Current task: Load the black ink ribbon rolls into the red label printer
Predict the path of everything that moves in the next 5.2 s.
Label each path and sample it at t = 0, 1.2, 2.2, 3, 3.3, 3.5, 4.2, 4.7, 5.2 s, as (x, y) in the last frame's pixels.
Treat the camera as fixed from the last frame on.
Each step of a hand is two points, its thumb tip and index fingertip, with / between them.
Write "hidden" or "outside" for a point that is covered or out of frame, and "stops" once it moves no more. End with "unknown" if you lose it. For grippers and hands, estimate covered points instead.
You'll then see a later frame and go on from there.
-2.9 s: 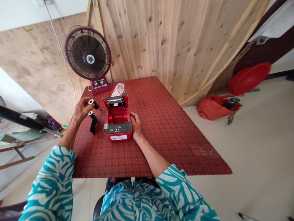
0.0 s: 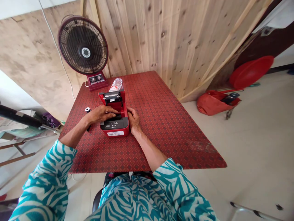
left hand: (115, 116)/(120, 115) (114, 120)/(117, 120) (101, 121)/(101, 118) (96, 101)/(96, 96) (98, 95)/(103, 92) (105, 107)/(104, 99) (107, 116)/(104, 105) (104, 121)/(107, 109) (104, 124)/(106, 111)
right hand: (128, 112)/(126, 109) (129, 113)/(126, 109) (115, 130)/(113, 127) (117, 132)/(113, 129) (116, 132)/(113, 129) (116, 133)/(113, 131) (127, 113)/(126, 106) (129, 115)/(126, 109) (132, 116)/(129, 109)

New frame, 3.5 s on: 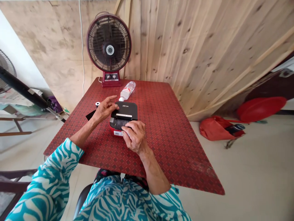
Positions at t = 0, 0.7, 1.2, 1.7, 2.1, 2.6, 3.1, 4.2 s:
black ink ribbon roll: hidden hidden hidden hidden (123, 118) (123, 118) hidden (101, 94)
left hand: (118, 105)/(117, 96) (115, 114)/(115, 102) (113, 118)/(117, 107) (112, 121)/(116, 108) (113, 121)/(116, 108) (113, 117)/(117, 109) unknown
right hand: (123, 132)/(120, 129) (136, 116)/(137, 109) (138, 118)/(136, 112) (141, 119)/(138, 112) (142, 120)/(140, 112) (141, 118)/(137, 113) (139, 116)/(135, 112) (138, 117)/(136, 113)

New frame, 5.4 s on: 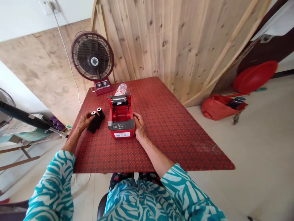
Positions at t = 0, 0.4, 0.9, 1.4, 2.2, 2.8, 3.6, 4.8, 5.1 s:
black ink ribbon roll: (94, 115) (115, 114) (121, 115) (122, 118) (121, 118) (120, 119) hidden hidden hidden
left hand: (96, 115)/(93, 114) (114, 117)/(114, 110) (122, 118)/(124, 117) (118, 127)/(118, 119) (107, 111)/(109, 106) (107, 92)/(112, 92) (113, 118)/(113, 111) (111, 125)/(112, 112) (111, 124)/(112, 113)
right hand: (135, 117)/(132, 114) (134, 117)/(132, 114) (134, 117)/(131, 113) (135, 116)/(132, 113) (125, 124)/(122, 124) (124, 131)/(121, 131) (125, 132)/(124, 134) (133, 115)/(133, 109) (137, 116)/(134, 112)

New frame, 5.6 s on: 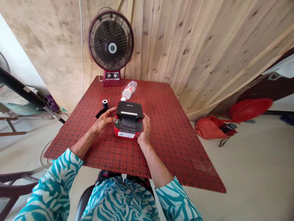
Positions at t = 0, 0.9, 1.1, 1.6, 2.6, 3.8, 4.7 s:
black ink ribbon roll: (105, 104) (105, 104) (105, 104) (105, 104) (105, 104) (110, 101) (119, 108)
black ink ribbon roll: hidden (136, 117) (135, 118) (133, 116) (96, 105) hidden (102, 105)
left hand: (116, 120)/(119, 108) (131, 109)/(131, 108) (134, 107)/(134, 108) (129, 118)/(137, 112) (96, 106)/(96, 102) (111, 103)/(109, 96) (124, 111)/(122, 101)

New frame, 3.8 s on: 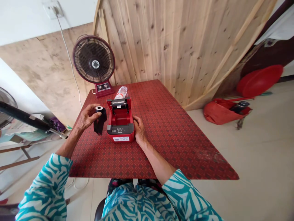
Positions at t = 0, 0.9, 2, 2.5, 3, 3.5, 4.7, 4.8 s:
black ink ribbon roll: (100, 112) (109, 116) (110, 120) (115, 122) (118, 121) (118, 120) (121, 123) (121, 123)
left hand: (101, 114)/(99, 108) (112, 118)/(111, 109) (113, 123)/(113, 114) (116, 127)/(118, 117) (119, 125)/(121, 117) (119, 123)/(121, 116) (121, 122)/(123, 117) (121, 121)/(123, 117)

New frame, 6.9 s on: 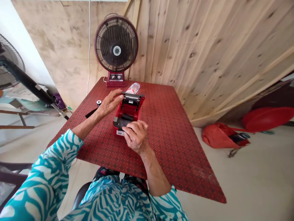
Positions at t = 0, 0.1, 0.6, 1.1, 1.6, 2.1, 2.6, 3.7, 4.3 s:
left hand: (122, 97)/(123, 92) (123, 95)/(124, 90) (126, 114)/(129, 113) (125, 118)/(127, 118) (124, 91)/(123, 87) (119, 112)/(121, 104) (119, 114)/(120, 103) (116, 121)/(122, 105) (116, 118)/(119, 107)
right hand: (124, 131)/(121, 129) (124, 131)/(122, 129) (126, 131)/(123, 129) (126, 130)/(123, 128) (126, 131)/(121, 129) (128, 135)/(125, 131) (138, 117)/(141, 110) (145, 119)/(143, 115) (144, 120)/(139, 116)

